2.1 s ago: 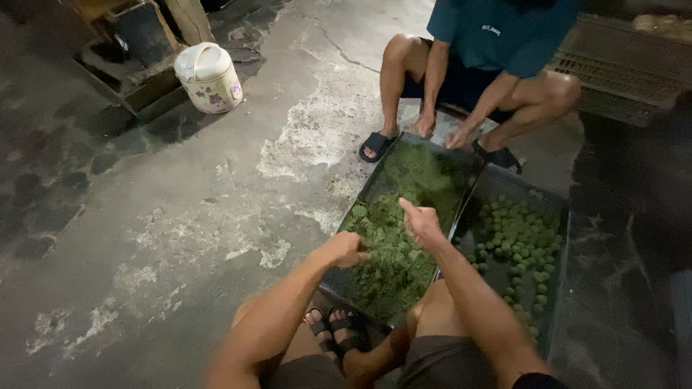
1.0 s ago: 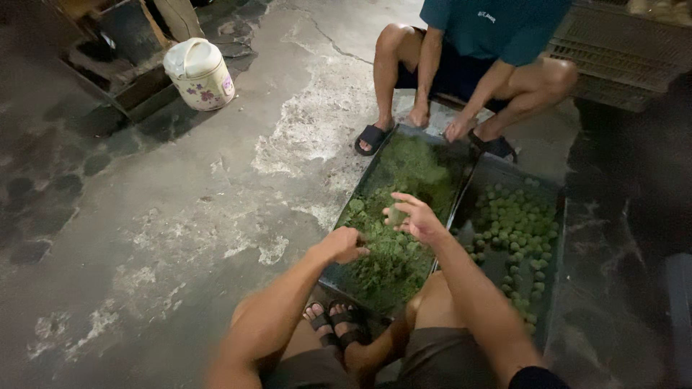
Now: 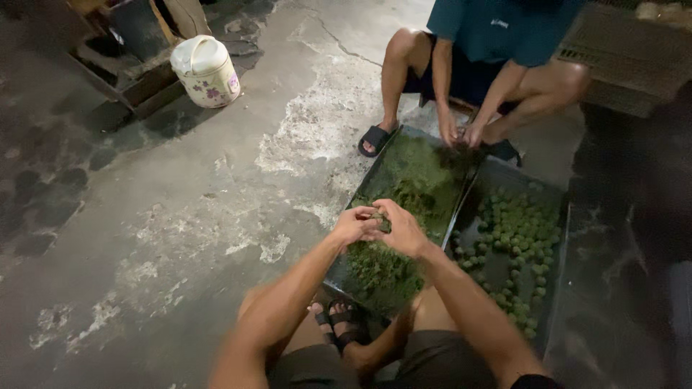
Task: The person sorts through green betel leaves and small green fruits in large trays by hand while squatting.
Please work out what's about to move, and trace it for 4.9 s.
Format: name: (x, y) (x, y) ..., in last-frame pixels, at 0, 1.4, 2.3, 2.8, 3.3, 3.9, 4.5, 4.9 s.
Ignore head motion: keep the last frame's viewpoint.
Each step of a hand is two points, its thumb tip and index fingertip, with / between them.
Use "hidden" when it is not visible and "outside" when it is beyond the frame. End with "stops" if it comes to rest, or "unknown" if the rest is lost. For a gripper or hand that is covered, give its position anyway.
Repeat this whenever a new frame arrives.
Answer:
green paste ball: (383, 224) hidden (389, 221) (408, 216) (401, 221) (393, 226) (415, 219) (412, 217)
left hand: (378, 220)/(378, 211) (379, 193)/(369, 222) (382, 212)/(381, 211) (375, 209)/(377, 210) (375, 195)/(371, 219) (378, 216)/(381, 210) (373, 196)/(367, 223) (379, 209)/(384, 214)
right hand: (373, 232)/(377, 203) (412, 196)/(415, 223) (380, 221)/(379, 206) (405, 199)/(402, 206) (401, 198)/(408, 225) (381, 227)/(384, 215) (412, 203)/(409, 206) (420, 196)/(417, 217)

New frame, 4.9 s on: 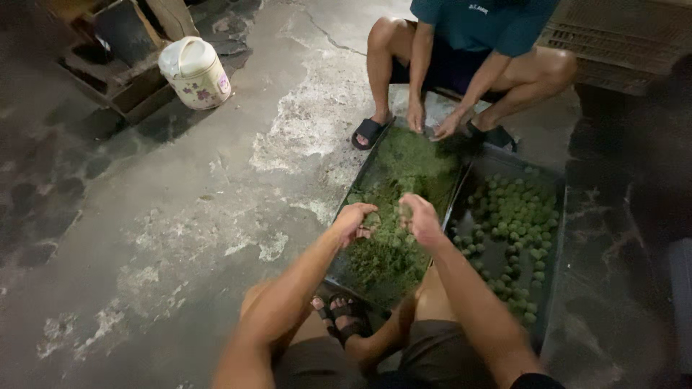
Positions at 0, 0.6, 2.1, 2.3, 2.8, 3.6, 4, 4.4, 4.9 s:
green paste ball: (405, 211) hidden (407, 209) (412, 215) (408, 215) hidden hidden (389, 221) (388, 217)
left hand: (372, 204)/(377, 209) (369, 187)/(365, 213) (363, 195)/(367, 210) (368, 198)/(369, 211) (369, 200)/(370, 208) (367, 191)/(361, 222) (371, 219)/(371, 211) (380, 213)/(376, 208) (380, 212)/(381, 209)
right hand: (412, 189)/(410, 210) (408, 189)/(412, 216) (407, 198)/(401, 202) (414, 197)/(406, 207) (411, 194)/(405, 207) (409, 199)/(421, 221) (419, 206)/(422, 192) (374, 226)/(376, 204) (378, 221)/(380, 203)

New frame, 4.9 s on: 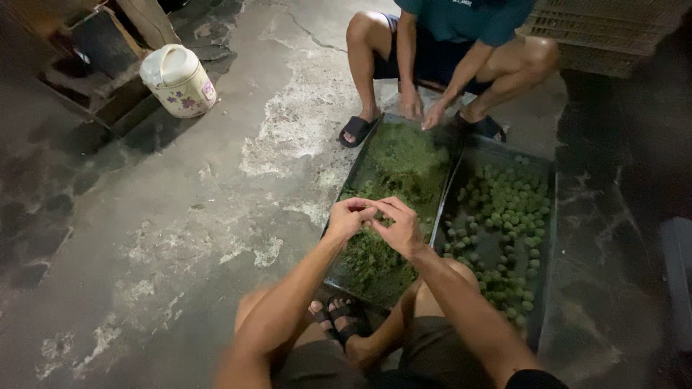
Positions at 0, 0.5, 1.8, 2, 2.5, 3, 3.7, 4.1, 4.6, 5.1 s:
left hand: (372, 209)/(373, 206) (372, 207)/(372, 205) (349, 189)/(350, 223) (358, 205)/(356, 226) (350, 209)/(346, 224) (348, 209)/(343, 225) (349, 211)/(345, 225) (357, 210)/(356, 220) (367, 211)/(368, 208) (368, 212)/(366, 214)
right hand: (370, 219)/(371, 201) (372, 215)/(371, 203) (379, 188)/(379, 204) (360, 230)/(359, 204) (370, 284)/(375, 255) (359, 302)/(362, 290) (367, 217)/(379, 231) (375, 206)/(381, 212) (370, 219)/(371, 206) (369, 221)/(369, 211)

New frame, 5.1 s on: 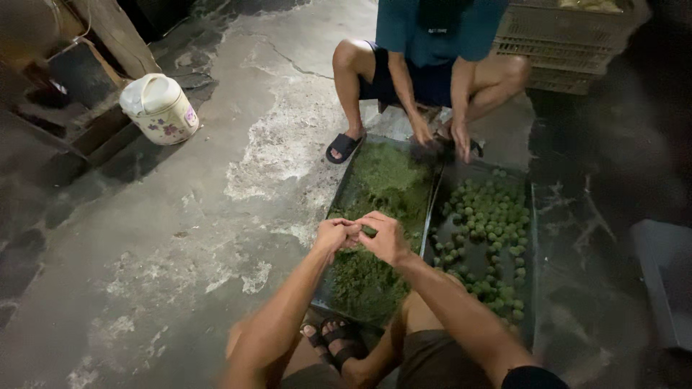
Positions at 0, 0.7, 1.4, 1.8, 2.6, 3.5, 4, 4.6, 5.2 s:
green paste ball: (369, 230) (379, 228) (389, 226) hidden hidden (394, 225) hidden hidden hidden
left hand: (357, 225)/(356, 227) (340, 198)/(345, 227) (346, 208)/(352, 227) (343, 199)/(348, 226) (352, 209)/(361, 221) (348, 212)/(349, 222) (351, 207)/(357, 223) (358, 208)/(356, 232) (364, 212)/(362, 238)
right hand: (359, 232)/(358, 223) (388, 205)/(384, 222) (387, 206)/(384, 221) (381, 208)/(379, 227) (377, 217)/(375, 218) (394, 207)/(389, 218) (386, 209)/(383, 226) (387, 209)/(392, 234) (378, 222)/(376, 223)

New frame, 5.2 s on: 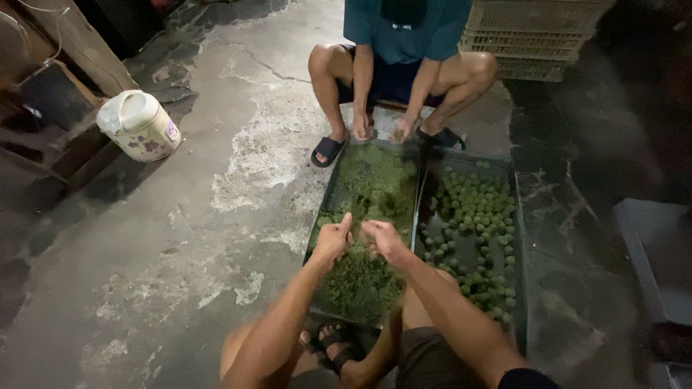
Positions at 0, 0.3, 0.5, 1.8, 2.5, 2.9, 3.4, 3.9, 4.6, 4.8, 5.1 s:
green paste ball: hidden (364, 234) (362, 231) hidden (380, 231) (382, 231) (384, 231) (385, 227) (388, 232) (388, 229) (388, 225)
left hand: (350, 215)/(350, 241) (352, 225)/(354, 234) (352, 227)/(354, 231) (332, 206)/(337, 235) (339, 210)/(342, 239) (343, 211)/(340, 239) (345, 225)/(349, 227) (354, 232)/(356, 234) (334, 207)/(346, 227) (333, 205)/(332, 233) (336, 211)/(340, 224)
right hand: (365, 224)/(363, 225) (356, 237)/(356, 221) (354, 237)/(359, 227) (379, 214)/(379, 234) (377, 217)/(376, 222) (385, 212)/(391, 234) (385, 216)/(379, 225) (386, 211)/(380, 222) (389, 211)/(382, 230) (388, 209)/(391, 231) (390, 209)/(382, 219)

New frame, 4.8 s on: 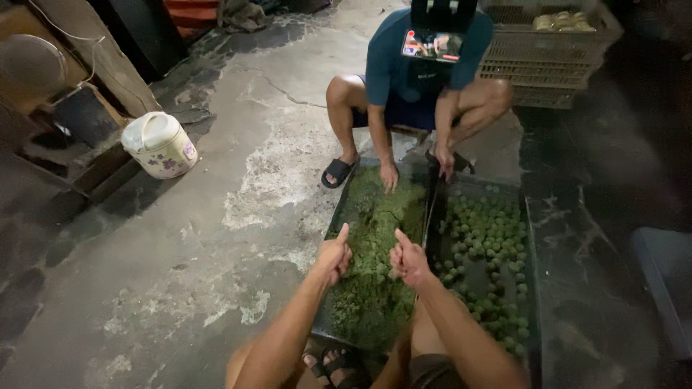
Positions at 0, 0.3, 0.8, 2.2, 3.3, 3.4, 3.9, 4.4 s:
left hand: (344, 225)/(342, 253) (347, 231)/(351, 245) (357, 237)/(361, 250) (348, 239)/(350, 255) (324, 266)/(343, 245) (336, 274)/(348, 254) (346, 323)/(340, 318) (372, 361)/(365, 342)
right hand: (399, 231)/(401, 253) (401, 232)/(393, 241) (395, 240)/(393, 245) (494, 285)/(490, 284) (446, 254)/(443, 242) (423, 252)/(420, 242) (324, 323)/(311, 301) (350, 308)/(341, 282)

